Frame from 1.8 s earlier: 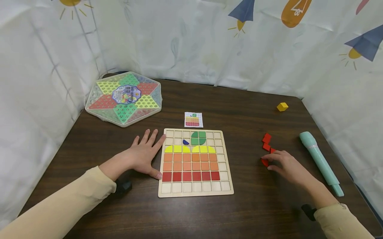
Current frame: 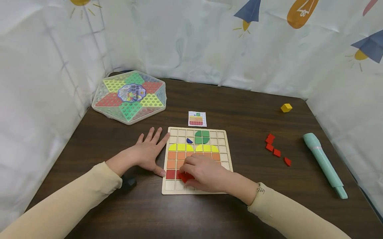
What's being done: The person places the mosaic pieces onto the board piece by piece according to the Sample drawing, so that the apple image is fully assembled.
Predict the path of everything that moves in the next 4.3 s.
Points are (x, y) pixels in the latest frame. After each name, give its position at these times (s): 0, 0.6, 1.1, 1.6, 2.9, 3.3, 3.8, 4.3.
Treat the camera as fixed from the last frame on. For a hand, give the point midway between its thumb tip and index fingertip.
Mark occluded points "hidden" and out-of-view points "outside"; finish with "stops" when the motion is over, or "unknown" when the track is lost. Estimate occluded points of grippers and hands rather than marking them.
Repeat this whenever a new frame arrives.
red quarter-circle mosaic tile: (186, 177) (171, 185) stops
red square mosaic tile: (277, 153) (277, 153) (277, 153) (277, 153) (277, 153) (276, 151) (273, 151) (231, 157)
right hand: (176, 182) (164, 188) (165, 186) (162, 186) (265, 152) (275, 154) (270, 156) (230, 162)

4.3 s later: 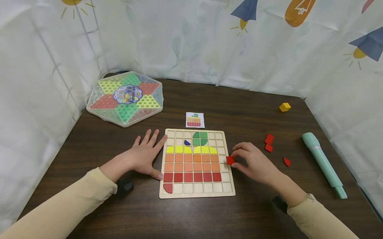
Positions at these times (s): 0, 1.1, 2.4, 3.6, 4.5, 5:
red square mosaic tile: (230, 160) (179, 189) stops
red square mosaic tile: (269, 148) (269, 148) (269, 148) hidden (268, 148) (261, 152)
right hand: (228, 164) (175, 192) (175, 191) (242, 145) (267, 152) (258, 157)

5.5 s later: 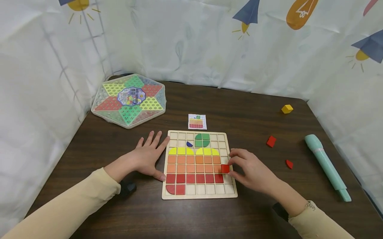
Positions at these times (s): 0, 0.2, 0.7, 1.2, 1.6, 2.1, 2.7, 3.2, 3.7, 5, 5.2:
red square mosaic tile: (225, 169) (212, 177) (195, 184) (191, 188) stops
red square mosaic tile: (271, 143) (271, 143) (271, 143) (271, 143) (271, 143) (271, 143) (271, 143) (270, 143) (266, 145) (203, 187) (202, 187)
right hand: (225, 173) (210, 180) (194, 187) (190, 191) (189, 192) (210, 173) (263, 142) (266, 143) (263, 148) (198, 190) (197, 190)

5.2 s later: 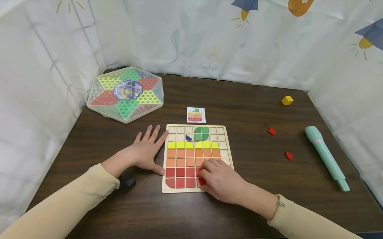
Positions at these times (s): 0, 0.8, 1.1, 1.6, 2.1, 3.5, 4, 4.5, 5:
red square mosaic tile: (272, 131) (272, 131) (272, 131) (272, 131) (271, 132) (257, 140) (228, 158) (211, 181) (210, 182)
right hand: (196, 185) (206, 176) (236, 152) (268, 131) (267, 133) (255, 142) (225, 162) (208, 184) (206, 186)

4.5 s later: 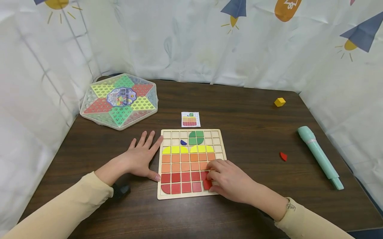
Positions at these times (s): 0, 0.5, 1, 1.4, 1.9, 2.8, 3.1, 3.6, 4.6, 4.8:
red quarter-circle mosaic tile: (284, 156) (284, 156) (284, 156) (284, 156) (284, 156) (280, 158) (278, 159) (273, 161) (267, 161) (265, 161)
right hand: (204, 188) (202, 190) (204, 188) (237, 165) (269, 156) (276, 161) (272, 160) (271, 164) (263, 165) (260, 165)

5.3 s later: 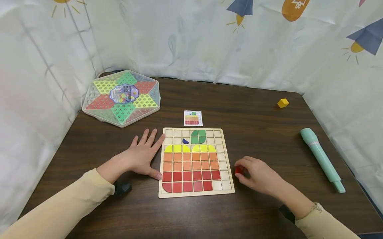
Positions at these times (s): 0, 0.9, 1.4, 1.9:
red quarter-circle mosaic tile: (238, 170) (219, 186) stops
right hand: (232, 175) (215, 190) (214, 191) (211, 190)

